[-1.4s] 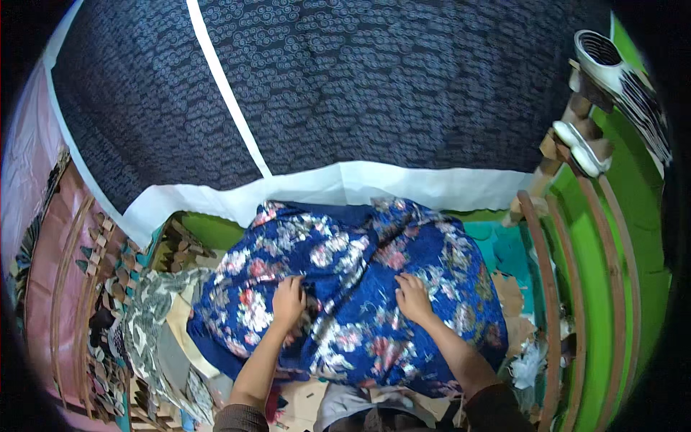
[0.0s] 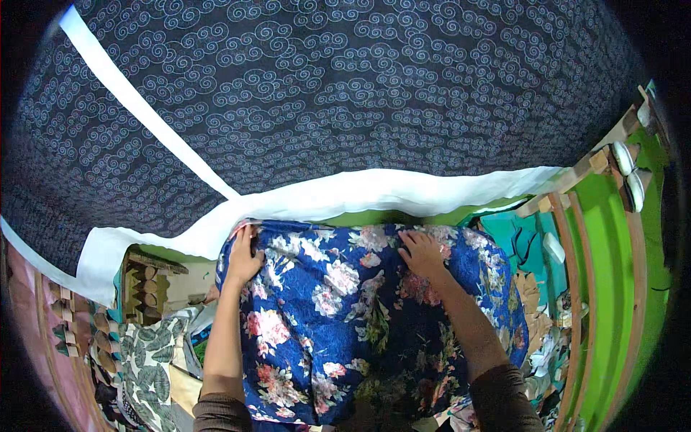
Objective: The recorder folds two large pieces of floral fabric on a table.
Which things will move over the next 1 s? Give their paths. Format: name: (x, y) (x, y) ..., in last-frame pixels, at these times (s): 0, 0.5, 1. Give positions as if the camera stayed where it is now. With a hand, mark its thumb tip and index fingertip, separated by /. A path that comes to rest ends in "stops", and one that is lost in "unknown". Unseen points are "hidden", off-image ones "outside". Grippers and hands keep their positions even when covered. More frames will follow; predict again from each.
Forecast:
blue floral fabric: (365, 313) (370, 315) (366, 329)
left hand: (261, 250)/(247, 224) (373, 391)/(363, 371) (358, 395)/(347, 381)
right hand: (402, 248)/(402, 232) (393, 368)/(393, 349) (403, 375)/(407, 356)

